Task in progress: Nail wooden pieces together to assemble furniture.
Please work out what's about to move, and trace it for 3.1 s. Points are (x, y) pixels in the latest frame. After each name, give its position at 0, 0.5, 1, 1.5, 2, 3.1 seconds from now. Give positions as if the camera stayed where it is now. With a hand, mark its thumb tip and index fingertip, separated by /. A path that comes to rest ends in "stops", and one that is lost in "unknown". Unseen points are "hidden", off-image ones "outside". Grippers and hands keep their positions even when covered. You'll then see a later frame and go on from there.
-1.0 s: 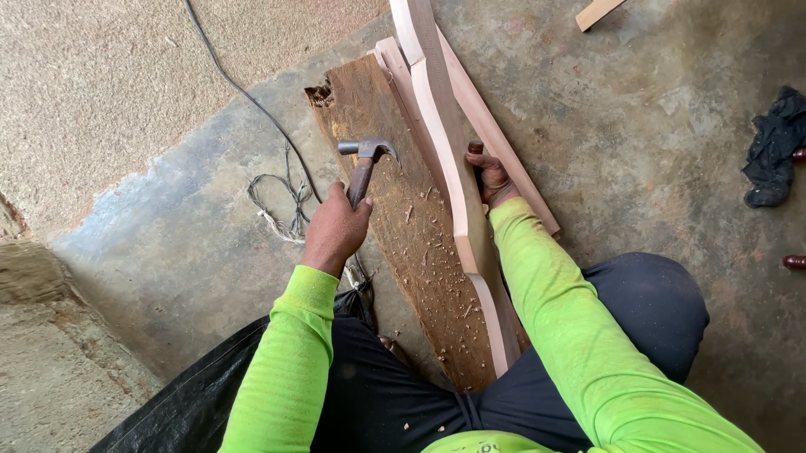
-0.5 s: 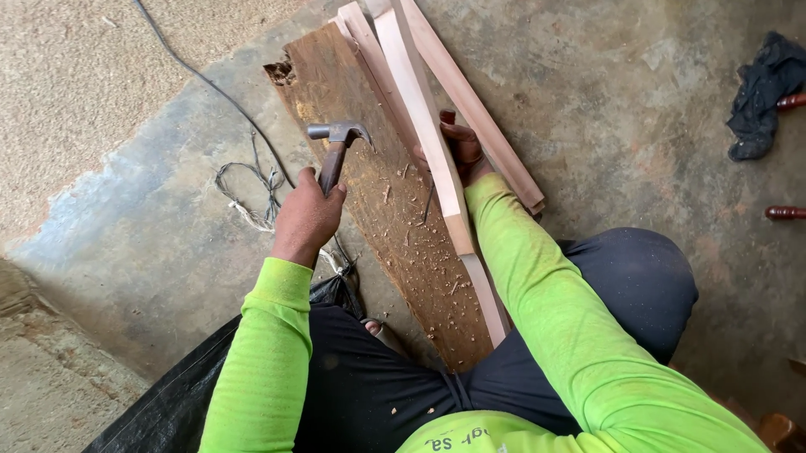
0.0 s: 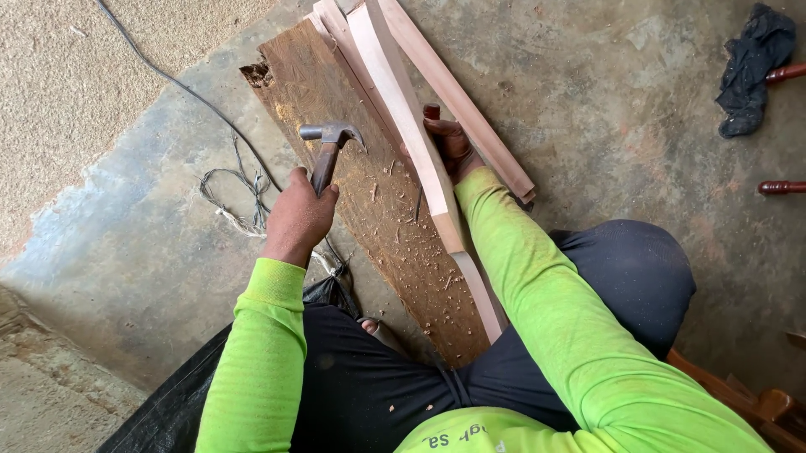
claw hammer: (326, 157) (324, 159) (309, 162) (297, 167) (292, 192) (349, 205)
curved pale wooden board: (424, 157) (423, 160) (399, 163) (383, 172) (363, 164) (359, 177)
red-handled chisel: (432, 118) (432, 118) (419, 124) (383, 157) (378, 182) (442, 342)
left hand: (334, 187)/(304, 181) (332, 188)/(302, 183) (319, 191)/(289, 189) (309, 195)/(278, 197) (306, 222)/(272, 223) (363, 215)/(369, 238)
right hand: (426, 121)/(402, 129) (428, 123)/(407, 123) (401, 136)/(403, 124) (373, 171)/(393, 151) (371, 185)/(389, 170) (411, 363)/(432, 326)

